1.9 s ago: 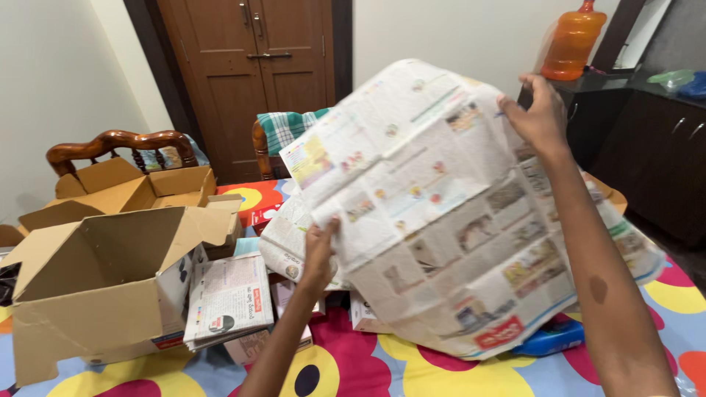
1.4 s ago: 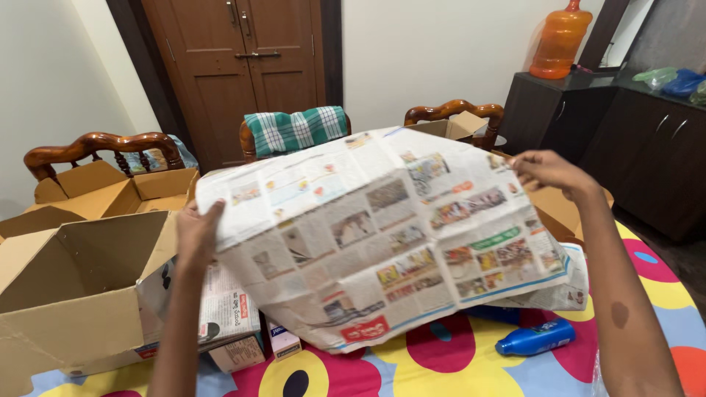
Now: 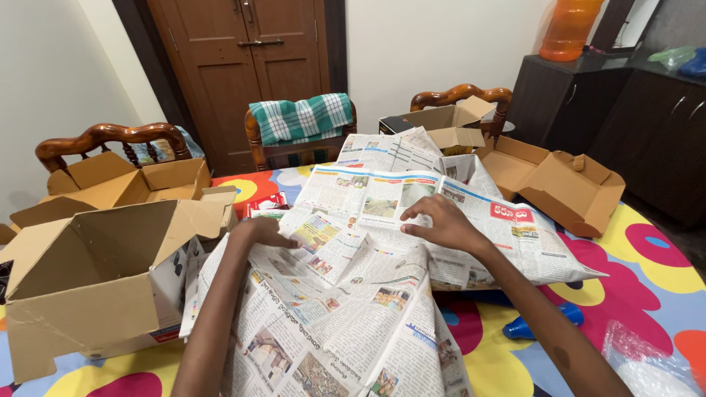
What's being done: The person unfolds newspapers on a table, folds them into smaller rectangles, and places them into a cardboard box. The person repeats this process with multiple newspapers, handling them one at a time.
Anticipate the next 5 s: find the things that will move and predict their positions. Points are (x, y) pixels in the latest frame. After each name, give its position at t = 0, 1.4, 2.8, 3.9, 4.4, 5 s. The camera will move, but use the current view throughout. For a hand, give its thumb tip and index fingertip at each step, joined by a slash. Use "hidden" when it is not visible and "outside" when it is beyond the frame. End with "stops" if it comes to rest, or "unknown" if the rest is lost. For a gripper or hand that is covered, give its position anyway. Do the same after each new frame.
newspaper sheet with red masthead: (336, 303) (322, 242) (370, 264) (413, 246) (413, 233) (392, 231)
left hand: (296, 249)/(275, 240) (141, 186)/(138, 173) (354, 232)/(342, 208) (259, 235)/(250, 225) (276, 213)/(277, 180) (250, 252)/(232, 222)
right hand: (403, 234)/(405, 221) (384, 143)/(386, 133) (494, 216)/(513, 228) (548, 160)/(555, 160) (552, 145)/(556, 146) (522, 189)/(531, 197)

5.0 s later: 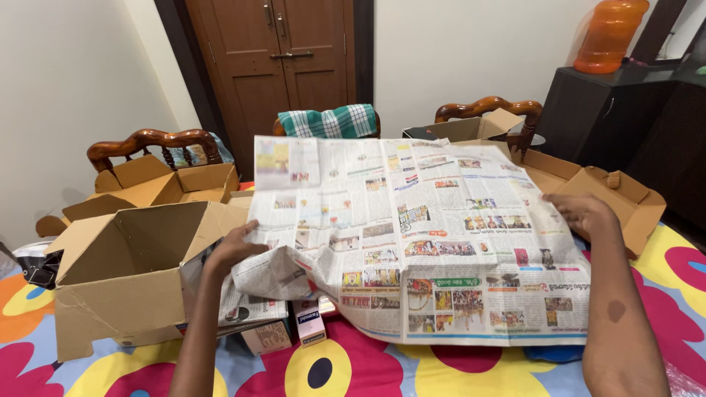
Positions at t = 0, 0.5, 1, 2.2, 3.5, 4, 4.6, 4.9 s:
newspaper sheet with red masthead: (408, 237) (416, 239) (415, 243) (400, 253) (326, 266) (326, 272) (331, 262) (342, 270)
left hand: (269, 251)/(254, 221) (265, 230)/(267, 208) (263, 246)/(262, 215) (394, 257)/(377, 230) (237, 234)/(246, 243) (256, 248)/(247, 247) (261, 257)/(265, 241) (273, 248)/(275, 243)
right hand: (543, 200)/(553, 208) (549, 200)/(556, 195) (545, 205)/(556, 203) (516, 149)/(506, 133) (276, 224)/(285, 209) (352, 215)/(357, 200) (390, 229)/(395, 206) (403, 219)/(405, 199)

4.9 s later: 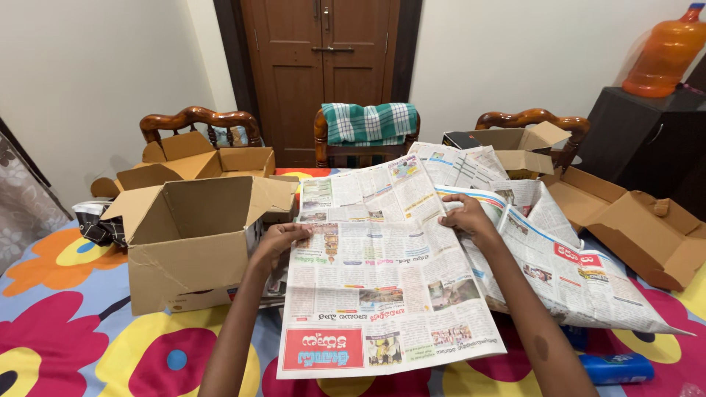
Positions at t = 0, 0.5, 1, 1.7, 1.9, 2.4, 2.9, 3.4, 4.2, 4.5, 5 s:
newspaper sheet with red masthead: (373, 265) (395, 256) (399, 248) (430, 218) (428, 210) (438, 211) (425, 246) (401, 251) (386, 254) (380, 255) (377, 260)
left hand: (308, 235)/(310, 230) (310, 220)/(309, 214) (316, 197)/(310, 192) (345, 206)/(343, 202) (342, 192)/(341, 188) (356, 211)/(356, 203) (353, 236)/(354, 230) (346, 230)/(353, 237) (335, 225)/(348, 236) (354, 240)/(351, 226) (360, 241)/(338, 212)
right hand: (439, 221)/(443, 202) (468, 201)/(468, 187) (484, 178)/(484, 174) (538, 140)/(535, 135) (518, 167)/(512, 166) (513, 179)/(507, 173) (494, 220)/(495, 214) (442, 190)/(440, 173) (335, 246)/(342, 218) (375, 242)/(376, 214) (402, 248)/(398, 236)

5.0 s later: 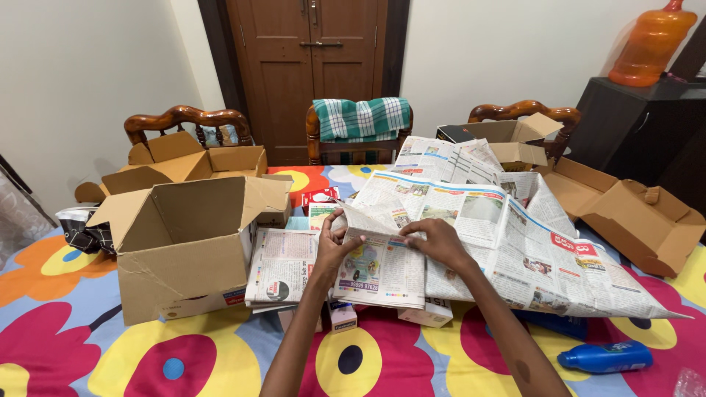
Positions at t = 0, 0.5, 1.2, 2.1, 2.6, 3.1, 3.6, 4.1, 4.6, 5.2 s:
newspaper sheet with red masthead: (381, 259) (396, 263) (420, 242) (306, 255) (281, 274) (292, 272) (330, 262) stops
newspaper sheet with colourful adverts: (499, 240) (499, 240) (499, 240) (499, 240) (499, 240) (499, 240) (484, 247) (487, 245) (485, 208) (445, 172)
left hand: (364, 241)/(340, 211) (365, 237)/(338, 202) (375, 239)/(373, 236) (300, 253)/(271, 215) (318, 270)/(296, 247) (317, 256)/(295, 236) (363, 239)/(348, 216) (362, 224)/(357, 214) (374, 153)/(377, 152) (292, 130)/(294, 130)
right hand: (406, 246)/(401, 234) (404, 246)/(404, 232) (429, 218)/(432, 211) (340, 259)/(341, 250) (327, 286)/(329, 262) (338, 266)/(346, 243) (467, 232)/(480, 202) (520, 257)/(529, 212) (560, 214)/(572, 195) (594, 196)/(619, 196)

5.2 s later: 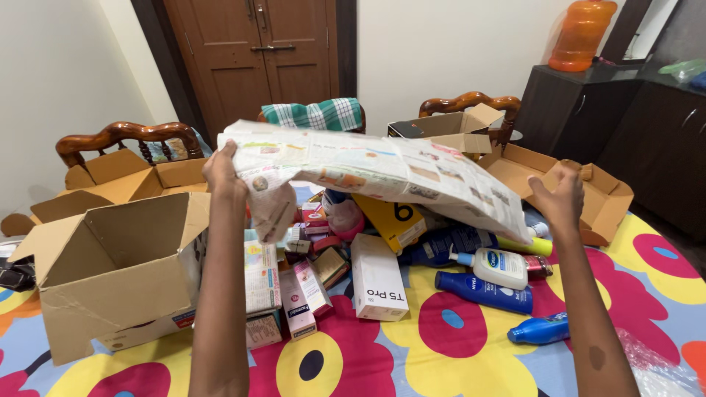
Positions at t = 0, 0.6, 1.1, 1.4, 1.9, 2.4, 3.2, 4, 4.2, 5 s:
newspaper sheet with colourful adverts: (381, 171) (370, 184) (386, 177) (389, 183) (388, 242) (388, 242) (402, 251) (403, 265) (401, 266) (385, 267)
left hand: (231, 141)/(234, 141) (218, 154)/(222, 153) (202, 144)/(202, 136) (194, 122)/(180, 86) (209, 183)/(211, 171) (229, 193)/(228, 182) (252, 213)/(229, 181) (392, 221)/(382, 200) (394, 235)/(384, 210) (383, 232)/(372, 215)
right hand: (530, 180)/(552, 177) (515, 257)/(520, 247) (574, 168)/(574, 169) (602, 142)/(602, 145) (548, 186)/(549, 177) (534, 209)/(531, 206) (543, 208)/(541, 204) (557, 209)/(552, 203) (560, 214)/(548, 201) (433, 163)/(420, 98)

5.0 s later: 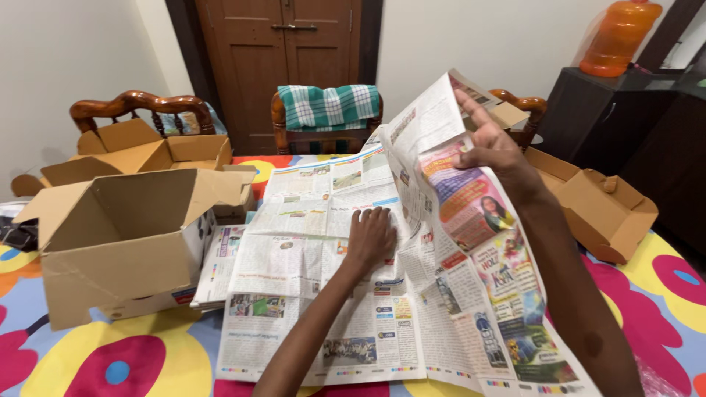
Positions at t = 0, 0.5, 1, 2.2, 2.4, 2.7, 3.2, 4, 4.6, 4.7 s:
newspaper sheet with colourful adverts: (397, 265) (404, 259) (403, 260) (324, 272) (327, 270) (326, 268) (328, 270) (351, 245) (353, 294) (359, 296)
left hand: (396, 228)/(387, 210) (415, 264)/(400, 239) (409, 263)/(396, 229) (251, 227)/(236, 224) (255, 241)/(238, 227) (251, 245)/(233, 226) (254, 246)/(230, 222) (267, 242)/(262, 215) (266, 238)/(275, 235) (255, 238)/(277, 232)
right hand: (461, 162)/(454, 92) (436, 168)/(426, 100) (424, 167)/(412, 107) (268, 242)/(280, 220) (324, 221)/(327, 202) (394, 236)/(403, 211) (397, 238)/(402, 214) (431, 220)/(428, 205) (424, 217)/(418, 216) (426, 215)/(417, 212)

